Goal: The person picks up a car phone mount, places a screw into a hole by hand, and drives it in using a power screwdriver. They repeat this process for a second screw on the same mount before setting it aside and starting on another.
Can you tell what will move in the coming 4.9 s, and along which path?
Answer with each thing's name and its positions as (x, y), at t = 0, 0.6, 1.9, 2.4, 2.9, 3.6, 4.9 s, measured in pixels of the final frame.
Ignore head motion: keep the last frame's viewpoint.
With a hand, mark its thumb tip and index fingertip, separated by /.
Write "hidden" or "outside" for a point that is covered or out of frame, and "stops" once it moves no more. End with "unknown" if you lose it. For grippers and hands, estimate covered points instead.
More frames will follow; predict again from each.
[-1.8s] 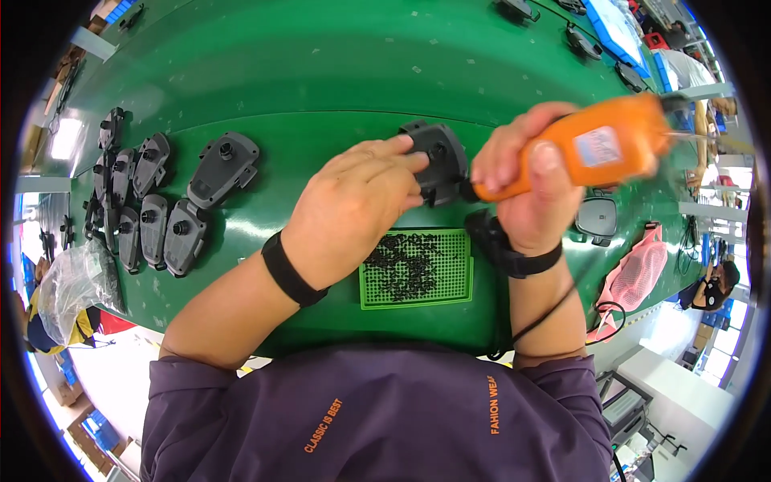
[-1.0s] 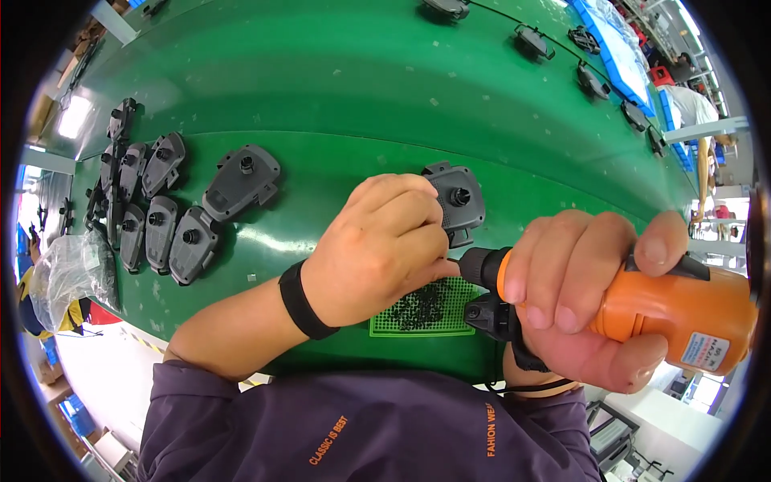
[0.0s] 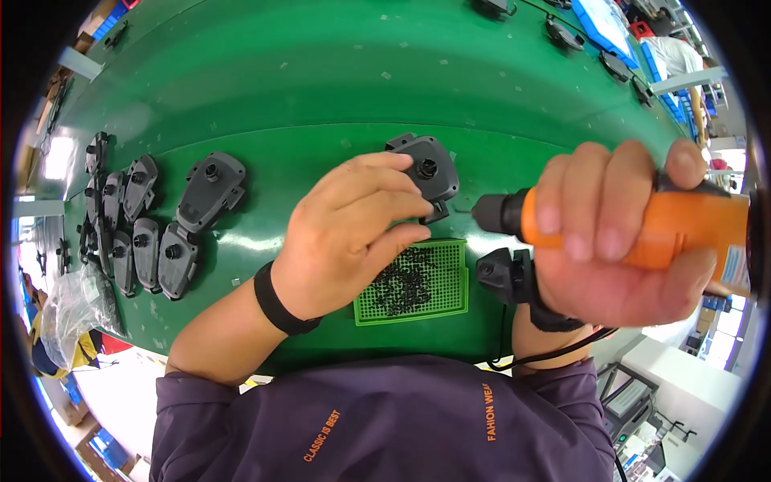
orange power screwdriver: (632, 227) (613, 269) (604, 169) (598, 172) (620, 187) (647, 303) (466, 59)
dark gray car phone mount: (419, 172) (419, 172) (404, 177) (406, 177) (408, 179) (401, 182) (397, 189)
left hand: (416, 239)/(420, 207) (420, 251)/(428, 224) (387, 222)/(397, 187) (391, 220)/(400, 185) (397, 215)/(401, 188) (417, 248)/(419, 229) (408, 264)/(409, 234)
right hand: (710, 302)/(701, 142) (681, 355)/(691, 204) (613, 157)/(566, 97) (583, 166)/(554, 126) (596, 176)/(577, 131) (705, 371)/(732, 246) (456, 41)/(391, 9)

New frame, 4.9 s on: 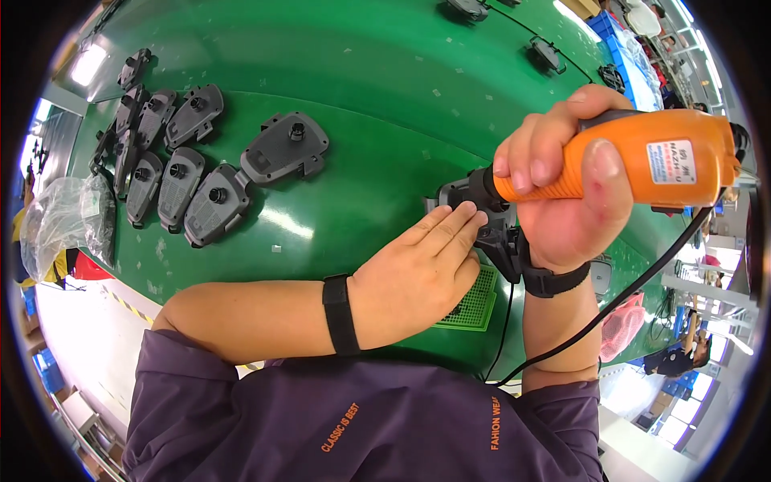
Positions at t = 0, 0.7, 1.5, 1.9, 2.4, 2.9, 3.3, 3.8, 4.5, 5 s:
orange power screwdriver: (608, 160) (569, 138) (669, 272) (686, 311) (680, 315) (664, 288) (664, 292) (667, 291) (663, 285) (687, 319)
dark gray car phone mount: (467, 211) (458, 205) (485, 202) (522, 188) (499, 221) (508, 206) (508, 194) (506, 224) (508, 221) (498, 225)
left hand: (457, 277)/(466, 252) (452, 274)/(455, 251) (466, 227)/(495, 162) (503, 210)/(537, 146) (474, 229)/(529, 191) (489, 231)/(511, 174) (489, 227)/(505, 166) (482, 246)/(510, 189) (483, 245)/(502, 186) (470, 247)/(497, 192)
right hand: (614, 152)/(571, 97) (537, 133)/(521, 112) (700, 300)/(700, 222) (700, 352)/(721, 283) (689, 370)/(715, 297) (684, 326)/(695, 250) (681, 337)/(698, 259) (682, 340)/(699, 261) (678, 332)/(693, 253) (639, 294)/(666, 237)

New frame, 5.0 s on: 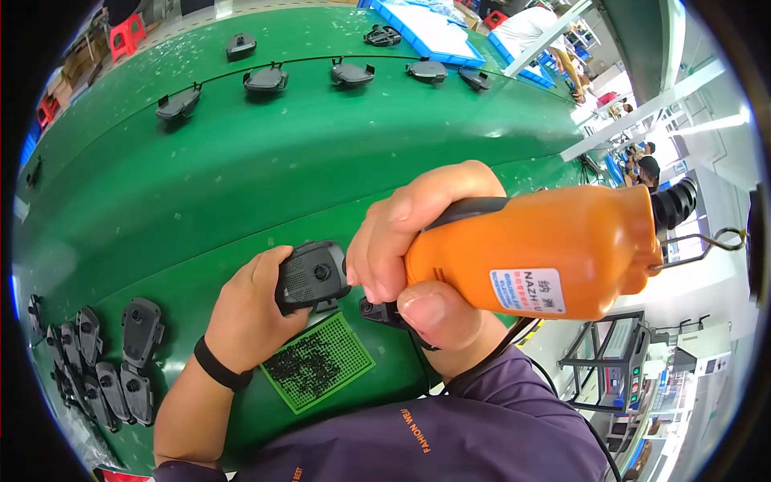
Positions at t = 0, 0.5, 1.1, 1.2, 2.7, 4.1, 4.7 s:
orange power screwdriver: (518, 253) (418, 246) (290, 197) (290, 196) (506, 283) (530, 405) (530, 405)
dark gray car phone mount: (311, 275) (320, 268) (313, 270) (312, 270) (146, 322) hidden (51, 309)
dark gray car phone mount: (178, 104) (178, 104) (178, 104) (178, 104) (178, 104) (167, 118) (319, 229)
left hand: (304, 308)/(287, 251) (317, 296)/(299, 240) (316, 297)/(295, 254) (315, 296)/(295, 253) (175, 348)/(127, 302) (155, 125)/(152, 114) (260, 252)/(236, 179)
right hand: (374, 302)/(386, 192) (417, 270)/(374, 170) (285, 185)/(257, 163) (283, 186)/(257, 164) (596, 296)/(580, 209) (350, 188)/(336, 148) (340, 221)/(323, 218)

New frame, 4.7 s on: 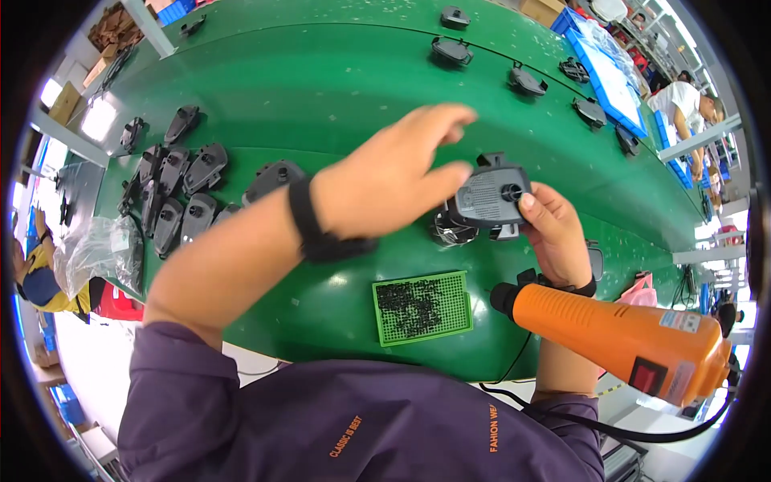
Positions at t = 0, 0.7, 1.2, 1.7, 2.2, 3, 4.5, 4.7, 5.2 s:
orange power screwdriver: (620, 337) (620, 337) (592, 294) (624, 284) (652, 293) (586, 259) (599, 168) (592, 162) (577, 159)
dark gray car phone mount: (488, 196) (459, 217) stops
small black screw: hidden hidden hidden hidden hidden (458, 261) (496, 187) (493, 185) hidden
left hand: (457, 180)/(466, 117) (435, 245)/(451, 215) (365, 272)/(377, 247) (391, 284)/(395, 277) (397, 282)/(388, 279) (441, 264)/(445, 251) (433, 257)/(429, 251) stops
right hand: (516, 196)/(498, 189) (581, 216)/(561, 197) (555, 341)/(595, 240) (588, 319)/(632, 232) (664, 328)/(671, 217) (605, 310)/(597, 188) (605, 151)/(577, 118) (583, 146)/(562, 118) (555, 141)/(542, 133)

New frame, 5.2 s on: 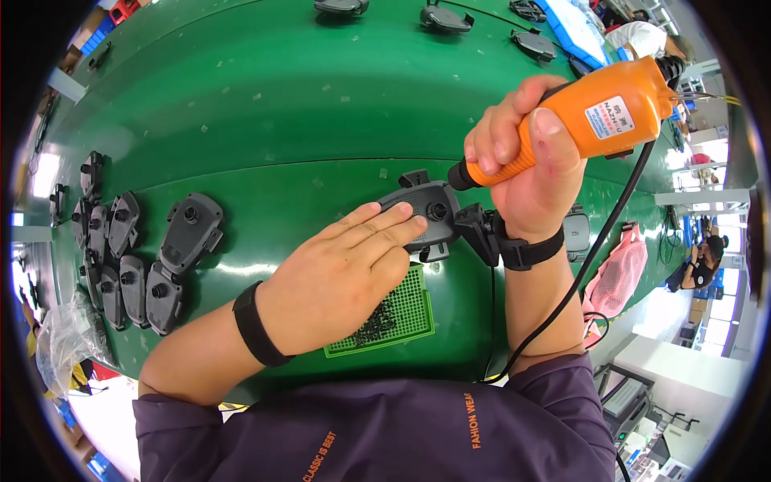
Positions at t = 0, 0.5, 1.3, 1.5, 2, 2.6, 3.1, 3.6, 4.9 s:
orange power screwdriver: (566, 127) (583, 157) (570, 328) (567, 329) (542, 329) (545, 354) (497, 255) (476, 269) (480, 343)
dark gray car phone mount: (417, 216) (412, 219) (400, 234) (400, 234) (400, 234) (400, 234) (411, 226) (413, 226) (417, 226)
left hand: (390, 273)/(380, 268) (392, 269)/(385, 263) (404, 275)/(395, 262) (401, 287)/(395, 273) (406, 285)/(398, 268) (402, 291)/(410, 261) (385, 256)/(396, 193) (388, 252)/(390, 218) (361, 286)/(368, 244)
right hand: (544, 111)/(517, 96) (558, 154)/(524, 107) (658, 414)/(671, 277) (654, 422)/(677, 295) (642, 440)/(669, 311) (641, 458)/(665, 353) (551, 276)/(461, 158) (478, 307)/(453, 204) (478, 368)/(462, 299)

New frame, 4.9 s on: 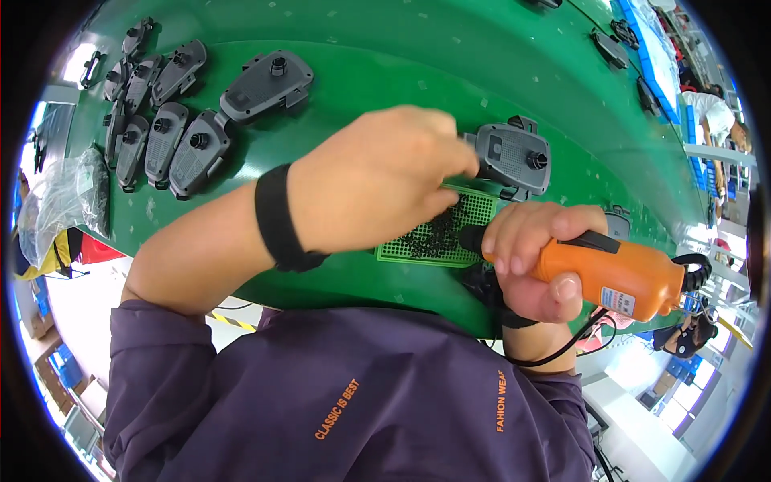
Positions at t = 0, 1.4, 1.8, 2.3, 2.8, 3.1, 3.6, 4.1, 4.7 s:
orange power screwdriver: (578, 265) (655, 295) (659, 307) (669, 315) (678, 324) (674, 320) (672, 326) (674, 254) (670, 233)
small black screw: hidden hidden hidden hidden (502, 252) (504, 249) (505, 248) (581, 199) (572, 192)
left hand: (443, 195)/(466, 155) (452, 246)/(450, 229) (458, 245)/(459, 225) (478, 253)/(488, 234) (488, 260)/(496, 241) (480, 250)/(485, 236) (488, 255)/(496, 237) (480, 223)/(483, 203) (482, 219)/(482, 196)
right hand: (573, 289)/(568, 220) (678, 372)/(708, 269) (660, 388)/(688, 285) (675, 395)/(712, 305) (679, 399)/(719, 313) (681, 395)/(720, 310) (674, 398)/(709, 311) (690, 270)/(687, 194) (670, 232)/(658, 175)

